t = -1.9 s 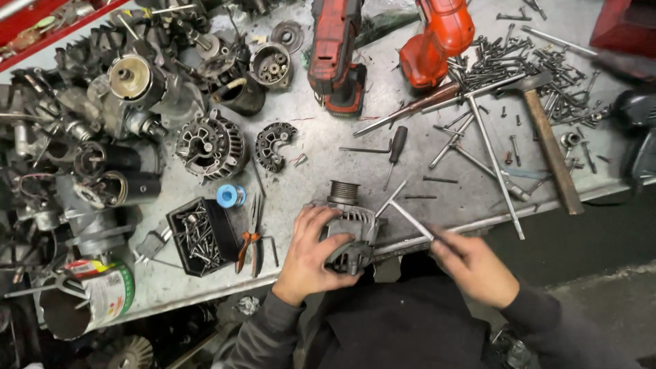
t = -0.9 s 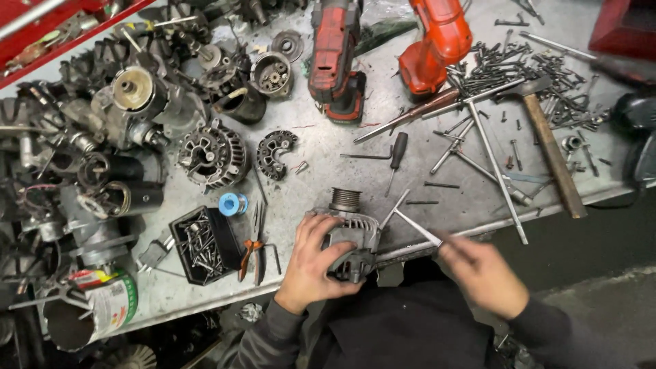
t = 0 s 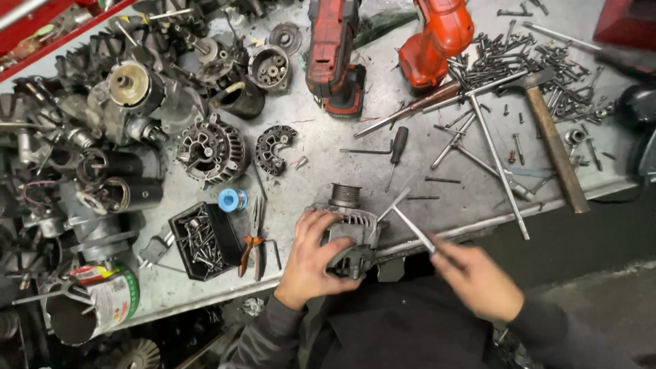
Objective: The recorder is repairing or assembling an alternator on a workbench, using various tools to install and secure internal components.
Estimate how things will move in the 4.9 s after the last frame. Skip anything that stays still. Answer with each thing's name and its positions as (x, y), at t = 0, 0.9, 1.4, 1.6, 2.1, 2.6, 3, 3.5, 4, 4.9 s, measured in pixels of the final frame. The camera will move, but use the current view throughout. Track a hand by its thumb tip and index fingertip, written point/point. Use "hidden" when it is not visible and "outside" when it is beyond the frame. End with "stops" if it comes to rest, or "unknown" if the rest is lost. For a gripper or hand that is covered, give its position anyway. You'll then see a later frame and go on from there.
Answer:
small T-handle socket wrench: (413, 228) (426, 214) (414, 226) (440, 203) (425, 222) (421, 219) (445, 200) (447, 199) (450, 201) (427, 222)
right hand: (445, 252)/(440, 226) (443, 252)/(436, 228) (444, 253)/(438, 227) (447, 253)/(441, 237) (450, 258)/(441, 231) (446, 253)/(438, 227) (461, 241)/(457, 220) (453, 253)/(448, 245) (454, 253)/(449, 240) (462, 248)/(454, 227)

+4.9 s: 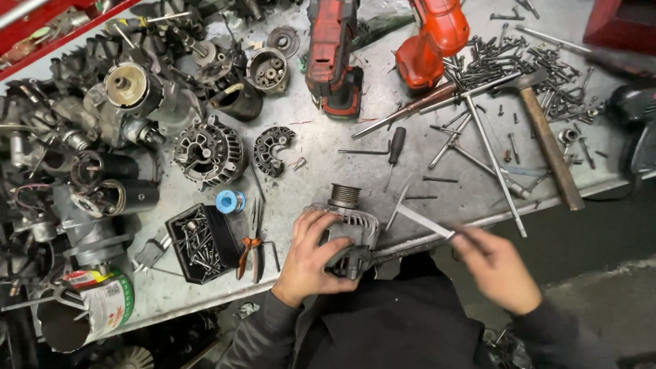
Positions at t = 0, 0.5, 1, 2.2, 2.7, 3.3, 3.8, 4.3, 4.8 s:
small T-handle socket wrench: (424, 220) (413, 239) (417, 224) (426, 232) (415, 228) (413, 234) (462, 198) (427, 221) (450, 207)
right hand: (458, 246)/(451, 225) (448, 256)/(441, 263) (444, 249)/(441, 248) (458, 250)/(453, 247) (438, 256)/(435, 239) (442, 258)/(438, 244) (471, 239)/(466, 233) (454, 249)/(451, 230) (472, 236)/(462, 218)

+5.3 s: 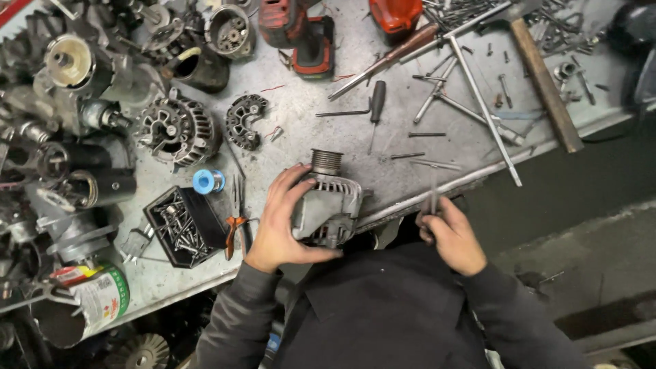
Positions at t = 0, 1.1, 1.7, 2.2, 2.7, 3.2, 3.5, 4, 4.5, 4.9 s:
grey alternator with pulley: (327, 204) (319, 198) (319, 198) (323, 189) (325, 189) (322, 189) (315, 204) stops
small T-handle socket wrench: (434, 190) (402, 188) (404, 216) (407, 180) (426, 162) (391, 185) (392, 177) (399, 176) (415, 177) (412, 177)
left hand: (333, 250)/(312, 181) (360, 242)/(349, 229) (399, 208)/(406, 208) (342, 208)/(326, 164) (332, 195)/(326, 176) (329, 196)/(321, 178) (372, 215)/(362, 205) (380, 176)/(392, 169) (372, 169)/(383, 166) (369, 171)/(380, 168)
right hand: (425, 218)/(422, 210) (408, 210)/(408, 195) (415, 240)/(396, 233) (431, 204)/(423, 195) (432, 207)/(427, 197) (409, 212)/(399, 186) (417, 196)/(399, 175) (425, 189)/(403, 172) (488, 117)/(490, 90) (548, 92)/(577, 67)

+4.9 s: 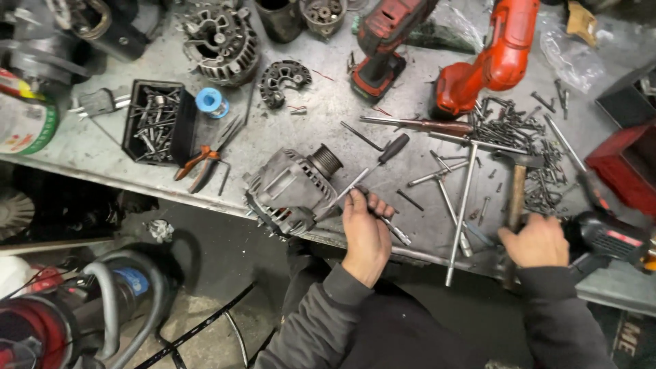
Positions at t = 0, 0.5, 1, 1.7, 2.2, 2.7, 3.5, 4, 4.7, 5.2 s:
small T-handle socket wrench: (382, 217) (379, 213) (376, 209) (375, 213) (374, 219) (363, 228) (371, 221) (366, 224) (361, 228) (355, 228)
wooden-handled hammer: (514, 212) (475, 188) (438, 209) (457, 203) (475, 198) (483, 192) (457, 224) (451, 216) (454, 222) (429, 235)
left hand: (354, 189)/(363, 193) (355, 183)/(366, 189) (357, 186)/(367, 188) (356, 189)/(367, 192) (358, 191)/(367, 196) (351, 200)/(361, 208) (356, 192)/(371, 197) (349, 196)/(363, 197) (347, 199)/(361, 205) (342, 200)/(356, 206)
right hand: (505, 230)/(531, 226) (483, 202)/(469, 204) (450, 216)/(442, 224) (455, 221)/(443, 226) (478, 214)/(467, 216) (486, 209)/(474, 210) (463, 235)/(451, 237) (452, 229)/(442, 231) (449, 241)/(442, 245) (436, 249)/(430, 255)

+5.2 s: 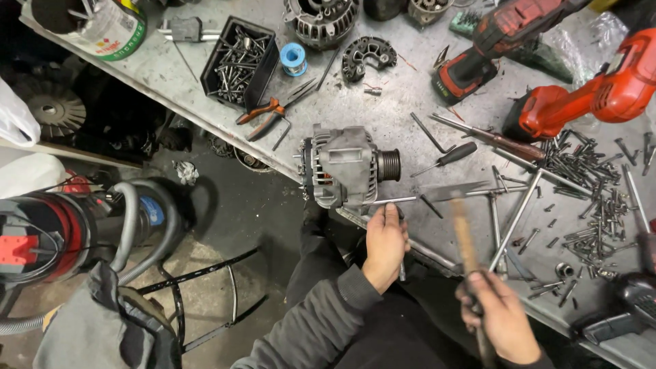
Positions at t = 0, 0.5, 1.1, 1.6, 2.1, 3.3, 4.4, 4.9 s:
small T-handle socket wrench: (398, 236) (396, 243) (383, 245) (371, 251) (374, 255) (377, 260) (400, 247) (457, 201)
wooden-handled hammer: (469, 261) (464, 274) (484, 282) (481, 290) (442, 306) (430, 300) (542, 263) (572, 252)
left hand: (392, 205)/(403, 215) (395, 211)/(406, 221) (386, 215)/(396, 225) (378, 228)/(387, 239) (381, 229)/(388, 244) (378, 228)/(386, 240) (407, 243)/(409, 245) (488, 203)/(493, 197)
right hand: (475, 277)/(466, 281) (468, 286)/(455, 287) (480, 290)/(467, 291) (480, 306)/(465, 298) (444, 319)/(432, 311) (432, 314)/(420, 309) (519, 287)/(534, 293) (555, 277)/(578, 291)

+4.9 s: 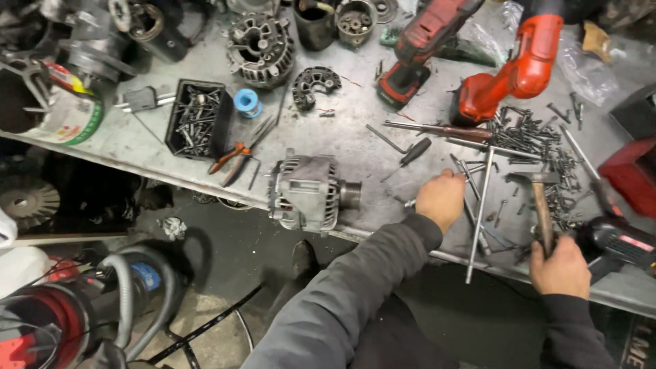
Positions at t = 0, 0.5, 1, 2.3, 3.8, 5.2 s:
grey alternator with pulley: (310, 192) (310, 192) (297, 187) (304, 201) (346, 164) (297, 185)
small T-handle socket wrench: (428, 195) (447, 192) (447, 192) (447, 192) (447, 192) hidden
wooden-handled hammer: (544, 218) (534, 230) stops
long T-handle socket wrench: (480, 213) (480, 213) (480, 213) (480, 213) (480, 213) (311, 224)
left hand: (456, 191)/(459, 184) (308, 257)/(313, 257) (262, 191)/(273, 181) (277, 229)/(272, 216) (322, 195)/(325, 166) (300, 243)/(308, 214)
right hand: (536, 245)/(559, 253) (467, 245)/(494, 228) (277, 209)/(339, 176) (340, 212)/(349, 189) (421, 183)/(432, 177) (340, 251)/(326, 242)

